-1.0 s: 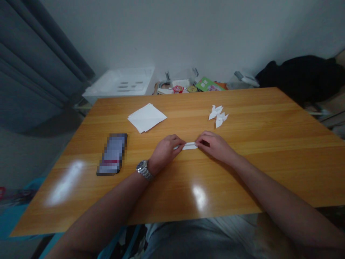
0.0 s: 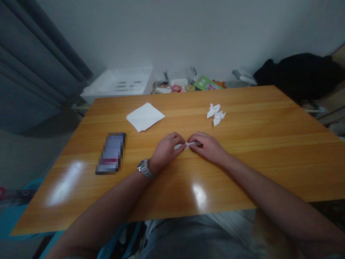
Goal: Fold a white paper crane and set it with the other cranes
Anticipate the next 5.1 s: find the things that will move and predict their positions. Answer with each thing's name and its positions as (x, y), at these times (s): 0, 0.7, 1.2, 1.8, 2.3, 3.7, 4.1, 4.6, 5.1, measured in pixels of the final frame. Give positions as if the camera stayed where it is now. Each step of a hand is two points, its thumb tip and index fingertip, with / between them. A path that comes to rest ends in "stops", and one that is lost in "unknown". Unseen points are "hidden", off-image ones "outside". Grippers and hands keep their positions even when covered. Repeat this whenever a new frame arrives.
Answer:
partly folded white paper crane: (187, 145) (187, 147) (187, 146) (187, 137) (188, 137) (186, 139) (192, 132) (189, 136) (191, 134)
left hand: (186, 145)/(185, 146) (186, 146)/(185, 146) (186, 147)/(184, 147) (189, 155)/(189, 143) (189, 154)/(189, 143) (182, 160)/(182, 144) (183, 153)/(179, 146) (191, 153)/(189, 139) (189, 153)/(189, 140)
right hand: (190, 145)/(190, 145) (191, 145)/(189, 146) (192, 147)/(188, 148) (192, 146)/(187, 139) (195, 143)/(189, 136) (191, 147)/(187, 133) (195, 141)/(196, 126) unknown

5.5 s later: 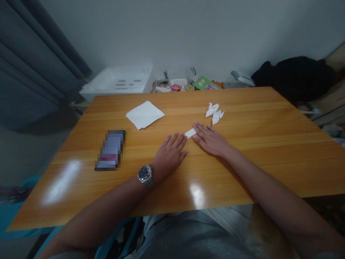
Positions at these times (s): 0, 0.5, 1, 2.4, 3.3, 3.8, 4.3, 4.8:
partly folded white paper crane: (190, 133) (190, 133) (191, 132) (183, 135) (184, 138) (185, 140) stops
left hand: (188, 151)/(188, 138) (185, 150)/(179, 141) (192, 151)/(193, 139) (184, 148)/(184, 134) (186, 151)/(187, 137) (184, 145)/(186, 139) (185, 142)/(185, 141) (185, 140)/(184, 140)
right hand: (194, 138)/(193, 125) (195, 138)/(194, 124) (195, 138)/(194, 125) (191, 143)/(184, 137) (190, 145)/(185, 145) (189, 140)/(186, 141) stops

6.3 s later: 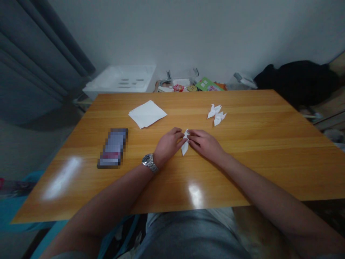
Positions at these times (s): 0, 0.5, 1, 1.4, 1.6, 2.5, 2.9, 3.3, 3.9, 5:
partly folded white paper crane: (185, 142) (186, 134) (186, 135) (186, 135) (186, 136) (187, 135) (184, 138) (185, 138) (187, 135) (190, 140)
left hand: (186, 139)/(185, 138) (189, 150)/(189, 138) (192, 152)/(190, 139) (190, 152)/(190, 141) (190, 152)/(190, 140) (190, 152)/(190, 140) (190, 152)/(190, 139) (190, 152)/(189, 139) (188, 148)/(190, 140) (186, 142)/(188, 140)
right hand: (189, 141)/(185, 139) (192, 141)/(186, 135) (190, 142)/(187, 135) (188, 141)/(182, 130) (188, 144)/(181, 132) (192, 139)/(189, 124) (188, 145)/(182, 132) (189, 143)/(184, 131) (191, 141)/(187, 129) (194, 139)/(191, 139)

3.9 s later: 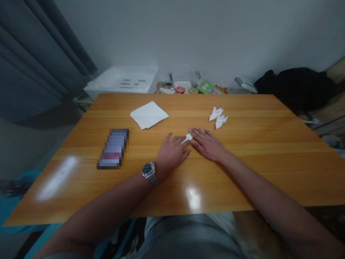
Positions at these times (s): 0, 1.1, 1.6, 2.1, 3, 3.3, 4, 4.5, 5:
partly folded white paper crane: (188, 137) (191, 143) (188, 146) (188, 147) (188, 145) (188, 140) (188, 138) (187, 137) (184, 138)
left hand: (190, 150)/(191, 143) (187, 144)/(189, 143) (188, 146)/(188, 146) (183, 144)/(188, 142) (188, 147)/(187, 146) (187, 146)/(187, 145) (187, 143)/(186, 143) (186, 142)/(185, 139) (188, 144)/(187, 139)
right hand: (192, 143)/(188, 131) (196, 142)/(192, 141) (195, 144)/(189, 140) (194, 146)/(187, 143) (192, 148)/(188, 147) (192, 146)/(191, 148) (191, 143)/(191, 145) (191, 142)/(190, 140) (190, 147)/(184, 142)

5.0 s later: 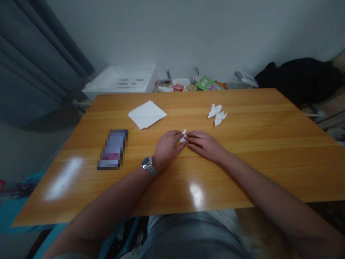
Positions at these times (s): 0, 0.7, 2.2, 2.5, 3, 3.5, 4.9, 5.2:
left hand: (187, 142)/(186, 138) (185, 143)/(184, 142) (188, 150)/(187, 139) (188, 149)/(187, 140) (185, 149)/(186, 139) (187, 148)/(187, 139) (184, 141)/(184, 141) (184, 142)/(186, 141)
right hand: (189, 146)/(183, 141) (191, 147)/(185, 135) (188, 149)/(185, 134) (188, 148)/(184, 134) (193, 145)/(190, 131) (187, 148)/(184, 134) (193, 141)/(189, 134) (192, 143)/(186, 142)

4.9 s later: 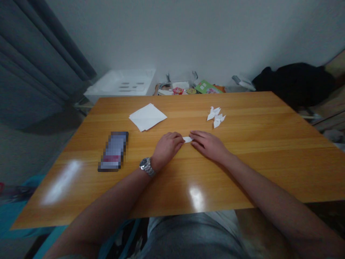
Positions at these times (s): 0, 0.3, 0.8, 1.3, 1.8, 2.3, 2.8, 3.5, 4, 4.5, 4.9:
right hand: (193, 143)/(188, 136) (192, 145)/(186, 144) (191, 145)/(188, 144) (191, 143)/(189, 141) (191, 141)/(190, 143) (190, 143)/(189, 143) (189, 143)/(189, 144) (193, 141)/(193, 142) (194, 141)/(193, 143) (195, 140)/(194, 143) (192, 144)/(191, 140)

